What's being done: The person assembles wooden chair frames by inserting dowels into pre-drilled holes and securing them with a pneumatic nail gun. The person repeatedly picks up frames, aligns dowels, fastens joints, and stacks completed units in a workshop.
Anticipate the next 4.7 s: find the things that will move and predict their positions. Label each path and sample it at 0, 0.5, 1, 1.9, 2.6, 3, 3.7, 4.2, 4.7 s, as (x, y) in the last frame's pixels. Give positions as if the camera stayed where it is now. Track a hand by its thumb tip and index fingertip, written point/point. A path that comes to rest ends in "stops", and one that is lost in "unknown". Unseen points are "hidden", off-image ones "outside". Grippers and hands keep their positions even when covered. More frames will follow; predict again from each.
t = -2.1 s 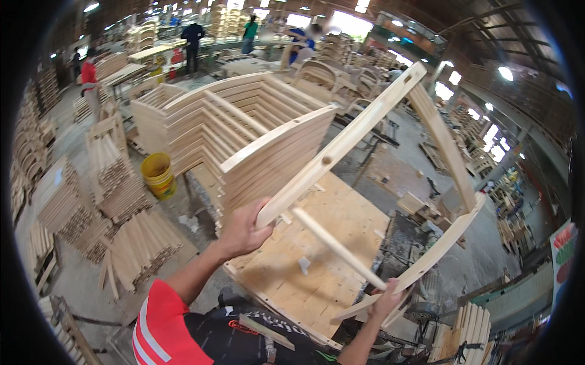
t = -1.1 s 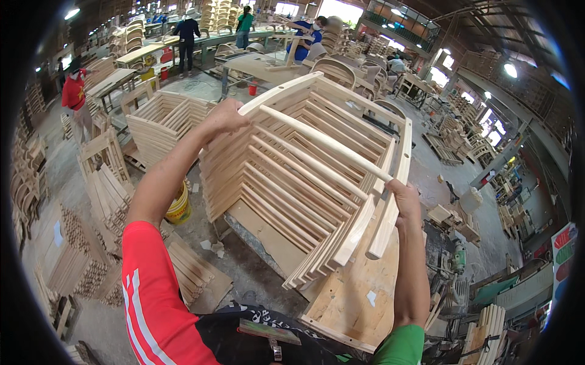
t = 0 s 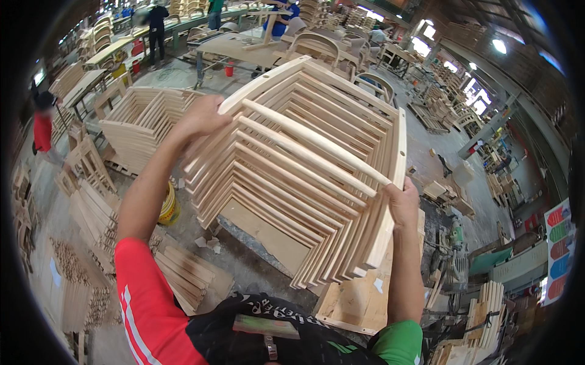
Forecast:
assembled wooden chair frame: (320, 139) (318, 130) (312, 129) (321, 134) (321, 134) (321, 134) (321, 134) hidden hidden
left hand: (230, 119)/(228, 112) (234, 119)/(230, 110) (187, 152)/(197, 144) (161, 182)/(178, 176) (251, 324)/(240, 324) (249, 327)/(234, 329) (278, 339)/(273, 332) (325, 363)/(321, 357) outside
right hand: (386, 185)/(389, 172) (396, 179)/(397, 165) (406, 204)/(396, 194) (409, 244)/(389, 230) (317, 348)/(319, 336) outside/(315, 361) outside outside outside

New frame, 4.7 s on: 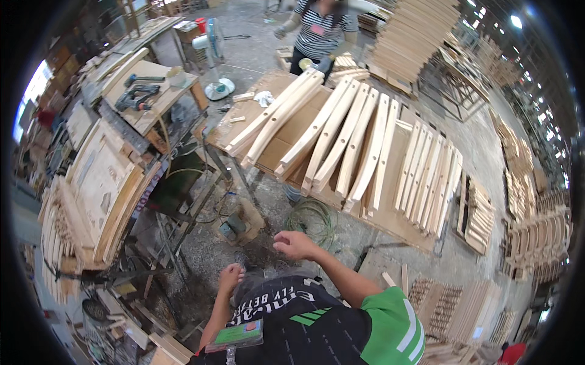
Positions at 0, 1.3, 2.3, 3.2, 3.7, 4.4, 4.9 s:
curved wooden side post: (318, 123) (328, 115) (116, 116) (76, 209) (75, 209) (81, 220) (83, 223)
curved wooden side post: (333, 130) (337, 114) (173, 57) (96, 137) (97, 131) (70, 144) (70, 144)
left hand: (240, 261)/(243, 261) (303, 161)/(295, 150) (136, 176)/(135, 173) (99, 233)/(102, 241) (95, 232)/(93, 241) (97, 232)/(92, 240) (100, 235)/(96, 243)
right hand: (274, 246)/(276, 240) (308, 165)/(328, 150) (195, 155)/(201, 145) (128, 154)/(133, 147) (131, 142)/(131, 133) (55, 218)/(51, 215) (67, 207)/(67, 206)

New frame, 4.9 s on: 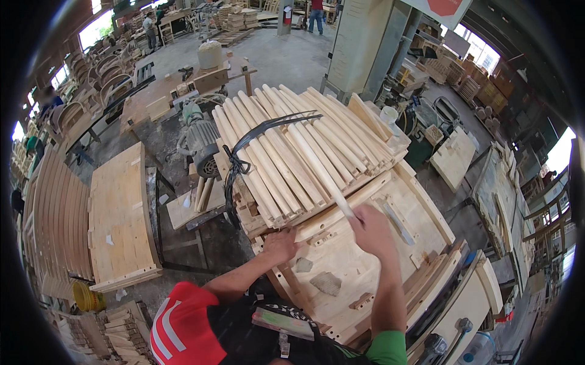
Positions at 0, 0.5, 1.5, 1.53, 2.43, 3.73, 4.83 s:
curved wooden side post: (331, 214) (343, 210) (339, 210) (339, 210) (335, 208) (344, 211) (360, 195)
round wooden dowel: (320, 172) (344, 213) (342, 261) (341, 260) (349, 269) stops
flat wooden cross rail: hidden hidden hidden hidden hidden (404, 260) (416, 221)
left hand: (302, 244)/(297, 225) (298, 244)/(295, 226) (283, 244)/(277, 234) (282, 244)/(276, 234) (275, 245)/(275, 242) (395, 257)/(397, 267) (359, 207)/(360, 205)
right hand: (352, 218)/(355, 215) (355, 264)/(364, 255) (356, 299)/(363, 293) (355, 298)/(362, 291) (363, 222)/(369, 216) (383, 303)/(392, 298) (414, 228)/(424, 216)

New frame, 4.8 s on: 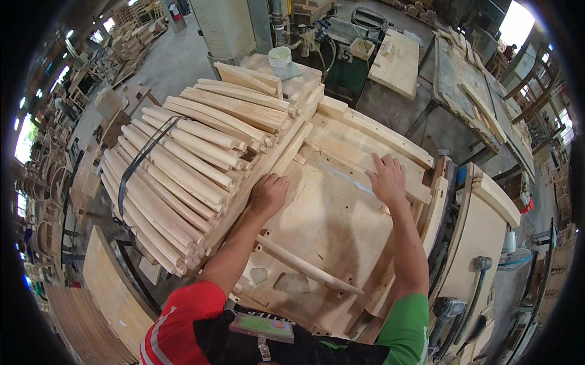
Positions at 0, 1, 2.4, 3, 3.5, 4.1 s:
curved wooden side post: (274, 173) (278, 168) (269, 187) stops
curved wooden side post: (431, 233) (431, 233) (399, 253) (394, 252) stops
left hand: (287, 183)/(287, 181) (288, 184)/(288, 181) (345, 284)/(344, 277) (345, 286)/(343, 280) (346, 285)/(345, 277) (385, 227)/(384, 214)
right hand: (368, 174)/(373, 154) (346, 169)/(356, 157) (353, 311)/(362, 315) (351, 309)/(361, 313) stops

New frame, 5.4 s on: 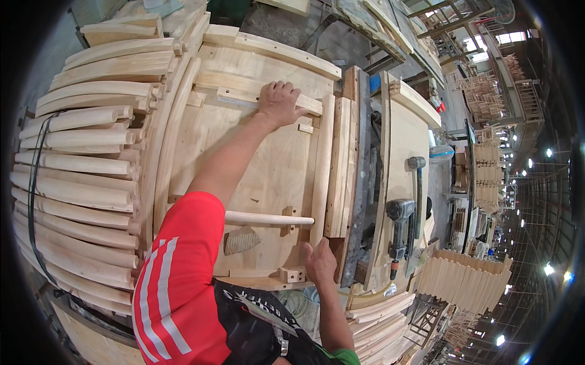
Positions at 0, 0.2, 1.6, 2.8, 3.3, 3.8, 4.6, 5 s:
pneumatic nail gun: (400, 226) (400, 226) (400, 226) (400, 226) (400, 226) (400, 226) (400, 208) (351, 240)
left hand: (303, 111)/(298, 91) (300, 114)/(292, 86) (305, 111)/(302, 97) (286, 118)/(276, 87) (286, 116)/(276, 85) (286, 115)/(276, 84) (305, 140)/(288, 122) (314, 240)/(317, 243)
right hand: (307, 247)/(318, 246) (307, 251)/(317, 251) (308, 253)/(318, 249) (303, 252)/(314, 249) (303, 253)/(314, 248) (303, 254)/(313, 251) (396, 220)/(412, 208) (352, 257)/(365, 230)

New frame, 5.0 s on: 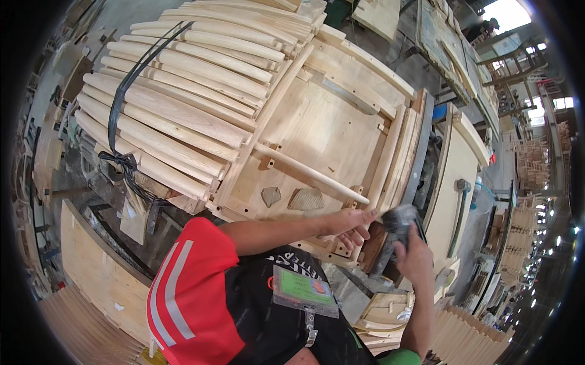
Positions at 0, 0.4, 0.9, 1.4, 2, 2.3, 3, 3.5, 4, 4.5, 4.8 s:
curved wooden side post: (261, 123) (261, 123) (261, 123) (261, 123) (261, 123) (261, 123) (261, 123) (261, 123) (287, 106) (293, 108) (315, 110)
curved wooden side post: (384, 169) (384, 169) (384, 169) (384, 169) (384, 169) (384, 169) (384, 169) (384, 169) (386, 175) (402, 171) (432, 193)
round wooden dowel: (311, 172) (311, 172) (311, 172) (311, 172) (311, 172) (311, 172) (311, 172) (311, 172) (311, 172) (328, 173) (349, 189)
flat wooden cross rail: (352, 80) (352, 80) (352, 80) (352, 80) (352, 80) (352, 80) (352, 80) (352, 80) (352, 80) (374, 75) (410, 77)
pneumatic nail gun: (402, 230) (356, 234) (358, 231) (348, 228) (293, 162) (289, 157) (344, 192) (442, 224) (442, 235) stops
left hand: (375, 215)/(371, 226) (336, 215)/(341, 225) (337, 208)/(343, 221) (328, 212)/(334, 224) (260, 171)/(283, 171) (257, 170)/(280, 165) (282, 185)/(282, 180) (259, 188)/(262, 169) (254, 173)/(262, 160) (255, 165)/(271, 147) (267, 175)/(277, 140)
right hand: (398, 246)/(414, 226) (343, 254)/(360, 234) (342, 240)/(359, 235) (341, 252)/(355, 227) (311, 189)/(288, 167) (306, 185)/(286, 165) (343, 223)/(345, 193) (430, 233)/(446, 229) (357, 226)/(377, 224) (366, 223)/(374, 217) (383, 243)/(392, 239)

